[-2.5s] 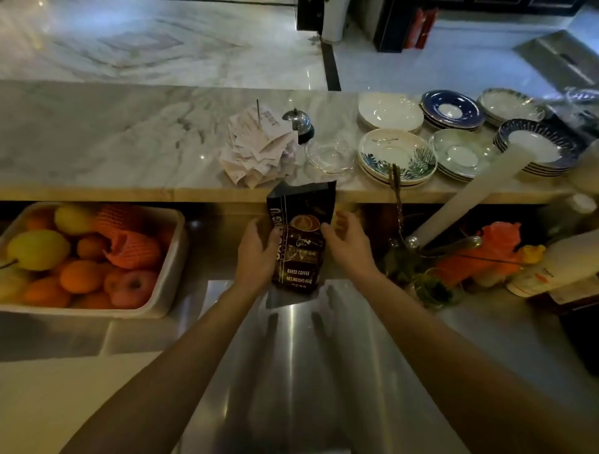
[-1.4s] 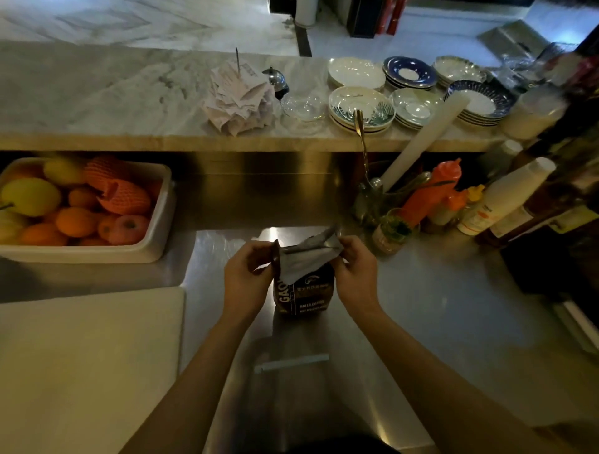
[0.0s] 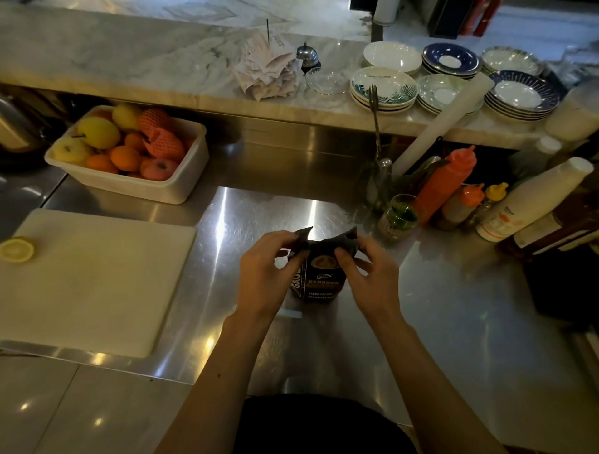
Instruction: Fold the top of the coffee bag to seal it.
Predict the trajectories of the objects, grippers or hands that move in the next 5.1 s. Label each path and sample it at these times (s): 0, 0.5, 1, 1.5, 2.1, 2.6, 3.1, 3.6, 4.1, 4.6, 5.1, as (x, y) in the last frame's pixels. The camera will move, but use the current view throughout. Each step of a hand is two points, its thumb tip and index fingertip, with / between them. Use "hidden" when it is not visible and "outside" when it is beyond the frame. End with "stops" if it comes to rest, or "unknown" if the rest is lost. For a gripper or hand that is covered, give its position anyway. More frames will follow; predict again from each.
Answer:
left hand: (305, 252)/(301, 236) (306, 240)/(300, 243) (306, 252)/(299, 237) (310, 254)/(318, 243) (317, 249)/(321, 243) (296, 249)/(303, 240) (301, 253)/(306, 242) (300, 253)/(305, 239) (310, 236)/(310, 237) (302, 261)/(315, 241) (290, 256)/(306, 251)
right hand: (340, 248)/(342, 234) (344, 249)/(344, 238) (346, 251)/(356, 236) (334, 252)/(336, 245) (336, 247)/(332, 245) (345, 247)/(347, 245) (353, 243)/(349, 241) (335, 269)/(336, 244) (344, 237)/(336, 247) (348, 248)/(339, 235) (357, 260)/(344, 257)

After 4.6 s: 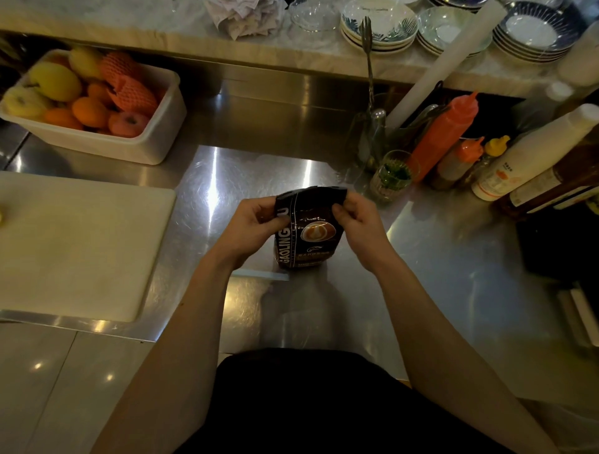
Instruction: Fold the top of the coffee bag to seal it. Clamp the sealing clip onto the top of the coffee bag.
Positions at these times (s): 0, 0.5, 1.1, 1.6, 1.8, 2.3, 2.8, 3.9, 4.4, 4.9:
black coffee bag: (308, 227) (308, 237) (304, 242) (307, 241) (306, 238) (305, 237) (305, 236) (217, 226) (210, 220) (266, 246)
light blue sealing clip: (257, 274) (257, 274) (257, 274) (257, 274) (257, 274) (257, 274) (257, 274) (210, 273) (235, 268) (255, 237)
left hand: (285, 222)/(298, 200) (272, 217)/(289, 211) (300, 219)/(301, 211) (302, 214)/(305, 212) (293, 212)/(294, 211) (287, 209)/(291, 203) (289, 221)/(289, 210) (200, 224)/(197, 211) (198, 221)/(195, 206) (250, 241)/(251, 227)
right hand: (335, 208)/(324, 193) (344, 220)/(330, 217) (315, 212)/(311, 213) (322, 211)/(327, 212) (329, 210)/(326, 209) (335, 213)/(332, 210) (330, 224)/(332, 214) (272, 274)/(271, 269) (315, 268)/(317, 264) (322, 230)/(319, 224)

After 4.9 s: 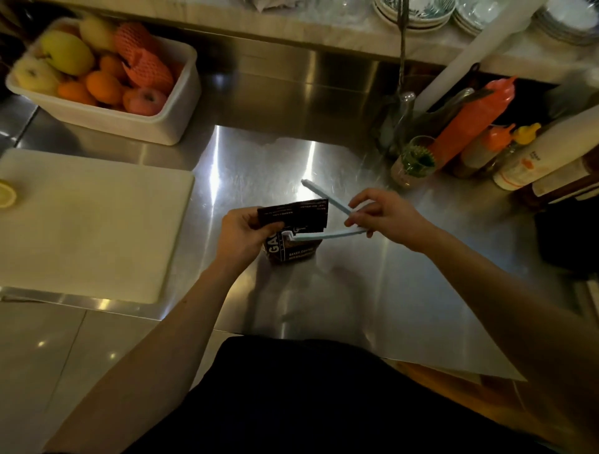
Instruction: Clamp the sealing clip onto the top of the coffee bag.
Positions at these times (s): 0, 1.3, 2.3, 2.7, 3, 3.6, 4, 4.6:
black coffee bag: (294, 230) (298, 239) stops
light blue sealing clip: (334, 221) (290, 227) (296, 219) (300, 219) (299, 220) (298, 224) (295, 221) (301, 221)
left hand: (277, 225)/(279, 211) (285, 231)/(269, 215) (285, 231)/(277, 214) (278, 225)/(277, 216) (278, 224)/(275, 221) (291, 217)/(286, 207) (293, 213)/(286, 205) (284, 215)/(283, 207)
right hand: (352, 216)/(350, 210) (327, 217)/(314, 204) (316, 219)/(313, 209) (318, 218)/(314, 210) (320, 217)/(316, 210) (300, 220)/(299, 213) (296, 213)/(294, 202) (317, 211)/(311, 206)

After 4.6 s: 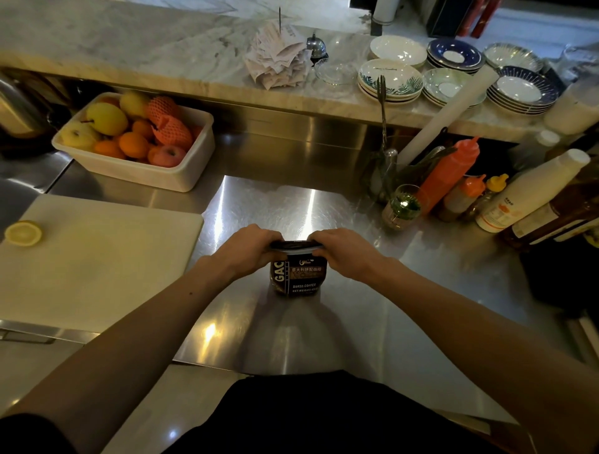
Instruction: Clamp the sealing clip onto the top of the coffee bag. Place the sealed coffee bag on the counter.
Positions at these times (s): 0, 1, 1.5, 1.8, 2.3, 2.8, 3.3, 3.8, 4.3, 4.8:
black coffee bag: (299, 271) (300, 259) (266, 254) (208, 308) outside hidden hidden hidden hidden hidden
light blue sealing clip: (298, 250) (300, 240) (262, 234) (190, 290) outside hidden hidden hidden hidden hidden
left hand: (284, 251)/(283, 244) (276, 250)/(277, 247) (235, 252)/(234, 245) (167, 323)/(163, 312) outside unknown
right hand: (313, 248)/(309, 243) (325, 244)/(321, 233) (290, 231)/(285, 217) (224, 270)/(215, 254) outside unknown

